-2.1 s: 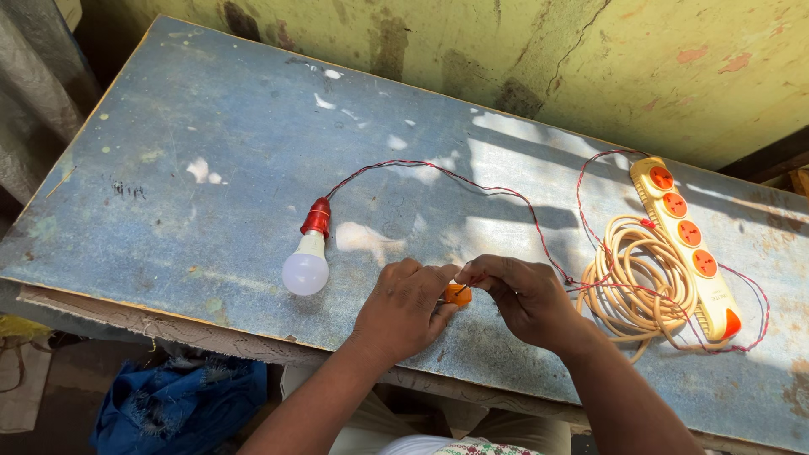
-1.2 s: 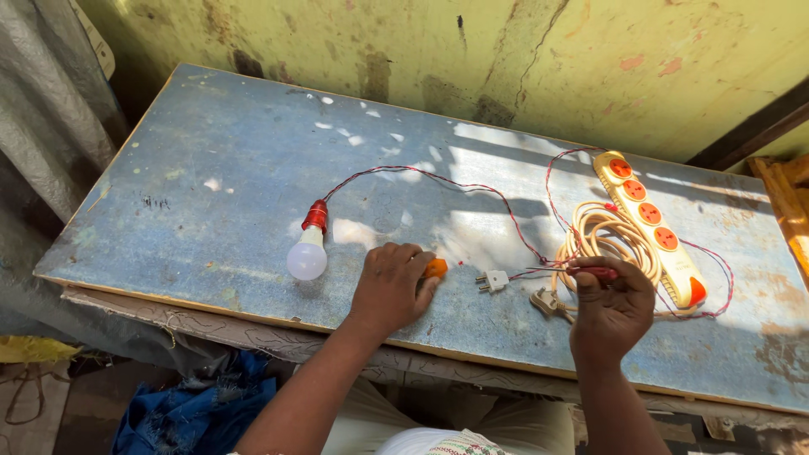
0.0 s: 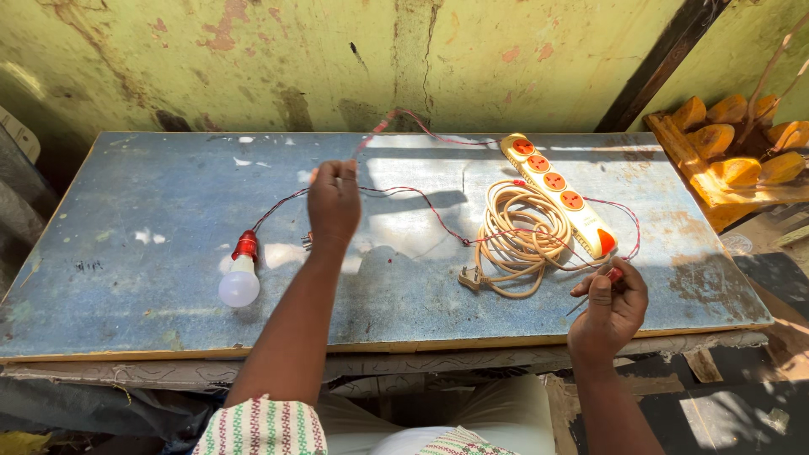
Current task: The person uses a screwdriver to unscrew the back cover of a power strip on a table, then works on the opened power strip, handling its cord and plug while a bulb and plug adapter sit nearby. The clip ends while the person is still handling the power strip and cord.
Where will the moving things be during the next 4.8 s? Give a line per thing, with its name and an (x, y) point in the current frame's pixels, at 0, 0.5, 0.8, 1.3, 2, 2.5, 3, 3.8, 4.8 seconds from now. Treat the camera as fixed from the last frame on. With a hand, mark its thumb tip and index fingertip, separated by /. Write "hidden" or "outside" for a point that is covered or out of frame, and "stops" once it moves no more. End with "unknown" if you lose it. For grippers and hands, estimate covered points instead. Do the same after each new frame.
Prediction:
red-handled screwdriver: (602, 284) (587, 287) (582, 306) (587, 317) (589, 307) (530, 289) (517, 283) (600, 220) hidden
cream power strip with orange sockets and cord: (560, 193) (560, 193) (560, 193) (560, 193) (560, 193) (560, 193) (560, 193) (560, 193) (517, 152)
red twisted wire with bulb and white plug: (423, 197) (423, 200) (423, 205) (430, 223) (417, 110) (125, 189) (164, 226) stops
left hand: (350, 162)/(354, 177) (487, 244)/(481, 240) (504, 249)/(504, 222) (574, 231)/(561, 228) (319, 14)/(331, 46) outside (174, 259)/(168, 249) (286, 288)/(267, 264) (437, 332)/(413, 286)
right hand: (604, 281)/(612, 263) (618, 273)/(615, 259) (606, 292)/(600, 279) (612, 283)/(596, 286) (619, 267)/(605, 266) (551, 242)/(542, 244) (530, 240)/(521, 245) (579, 212)/(579, 210) (545, 207)/(561, 188)

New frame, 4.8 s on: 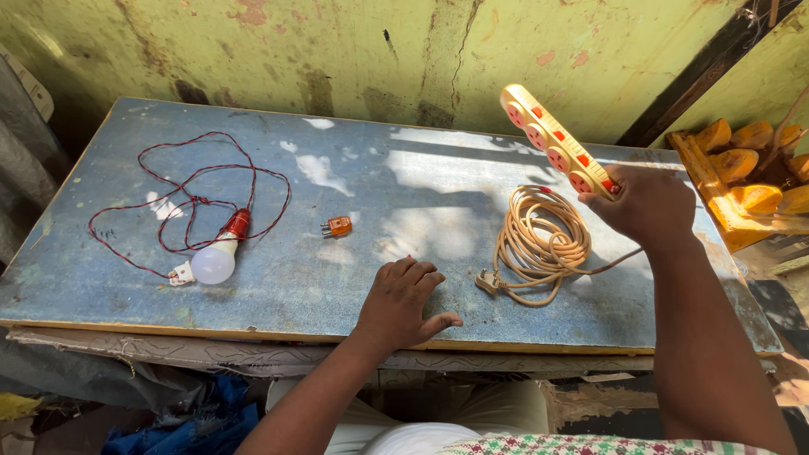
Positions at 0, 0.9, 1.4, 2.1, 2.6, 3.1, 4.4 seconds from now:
red-handled screwdriver: hidden (477, 253) (429, 273) (344, 264) (322, 268) (292, 269) (309, 266)
cream power strip with orange sockets and cord: (559, 144) (403, 262) (404, 262) (392, 258) stops
left hand: (458, 322)/(437, 273) (347, 309)/(321, 261) (350, 317)/(330, 264) (336, 310)/(313, 269) (330, 304)/(306, 266) stops
right hand: (581, 204)/(600, 186) (462, 266)/(465, 241) (424, 283)/(427, 259) (351, 274)/(349, 250) (324, 274)/(324, 251) (306, 280)/(290, 262) (305, 276)/(301, 257)

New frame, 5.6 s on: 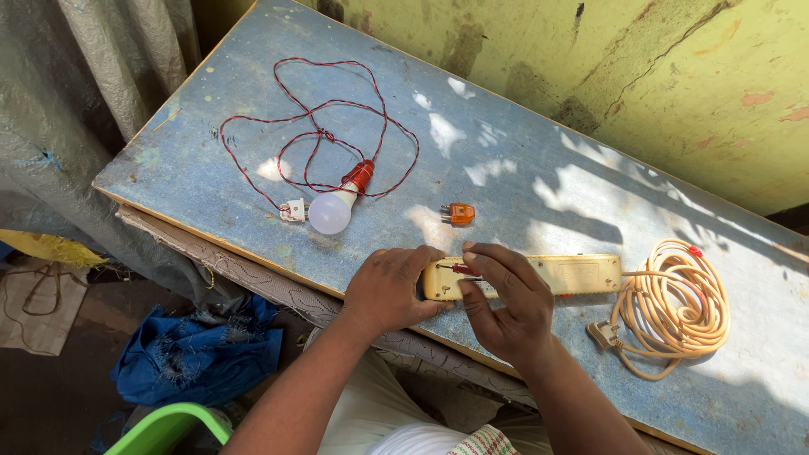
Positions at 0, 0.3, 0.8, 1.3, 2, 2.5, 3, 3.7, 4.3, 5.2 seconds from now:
red-handled screwdriver: (460, 269) (464, 268) (457, 247) (457, 244) (463, 249) (460, 251) (464, 250) stops
right hand: (465, 280)/(470, 259) (466, 274)/(469, 252) (457, 253)/(457, 227) (458, 249)/(460, 223) (460, 257)/(469, 231) (460, 251)/(465, 231) (469, 249)/(469, 227) (470, 248)/(469, 229) (459, 254)/(466, 227) (472, 249)/(477, 218)

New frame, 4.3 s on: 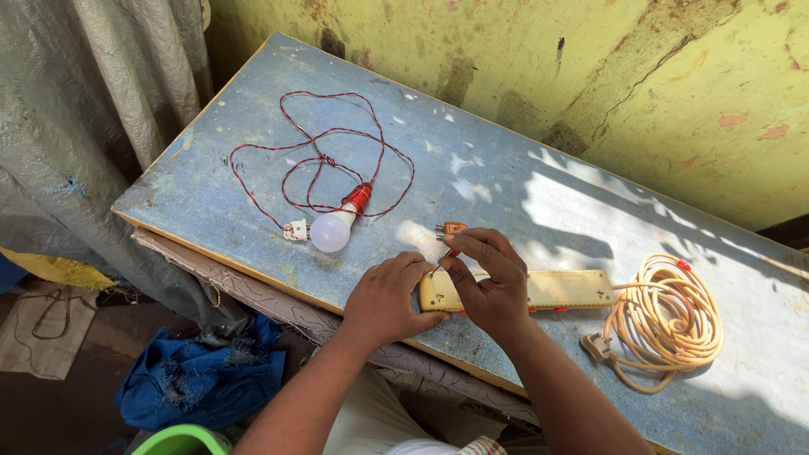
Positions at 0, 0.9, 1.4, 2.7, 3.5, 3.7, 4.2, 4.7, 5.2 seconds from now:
red-handled screwdriver: (447, 258) (451, 255) (543, 236) (541, 287) (542, 272) (559, 251) (535, 322) (504, 328) (483, 324)
cream power strip with orange sockets and cord: (518, 289) (518, 293) (516, 294) (549, 273) (532, 287) stops
left hand: (442, 321)/(430, 265) (442, 322)/(428, 267) (445, 326)/(431, 270) (434, 289)/(452, 249) (452, 308)/(468, 264) (459, 325)/(464, 276) (457, 327)/(456, 280) stops
right hand: (442, 261)/(447, 237) (455, 257)/(457, 228) (525, 245)/(529, 217) (535, 285)/(540, 266) (538, 288)/(529, 263) (542, 274)/(546, 249) (530, 334)/(538, 310) (498, 333)/(511, 315) (485, 334)/(490, 314)

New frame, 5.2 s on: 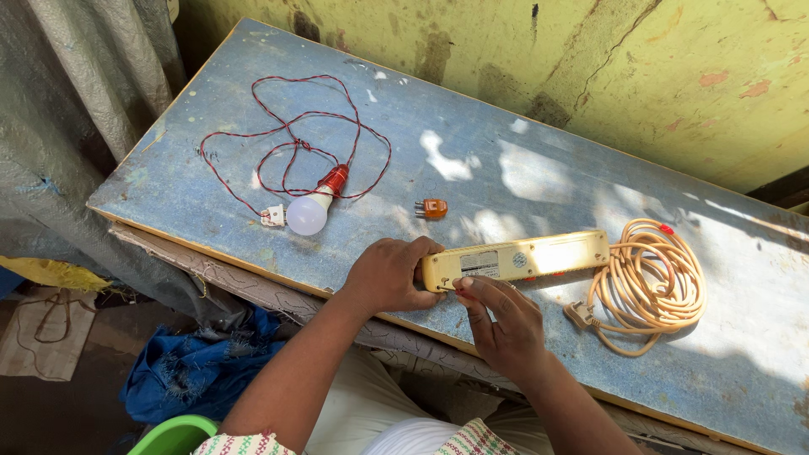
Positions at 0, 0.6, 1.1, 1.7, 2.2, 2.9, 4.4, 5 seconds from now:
right hand: (463, 301)/(465, 279) (450, 296)/(451, 275) (455, 293)/(450, 263) (438, 289)/(452, 263) (441, 290)/(447, 268) (449, 295)/(457, 275) (461, 303)/(462, 288) (458, 301)/(463, 286)

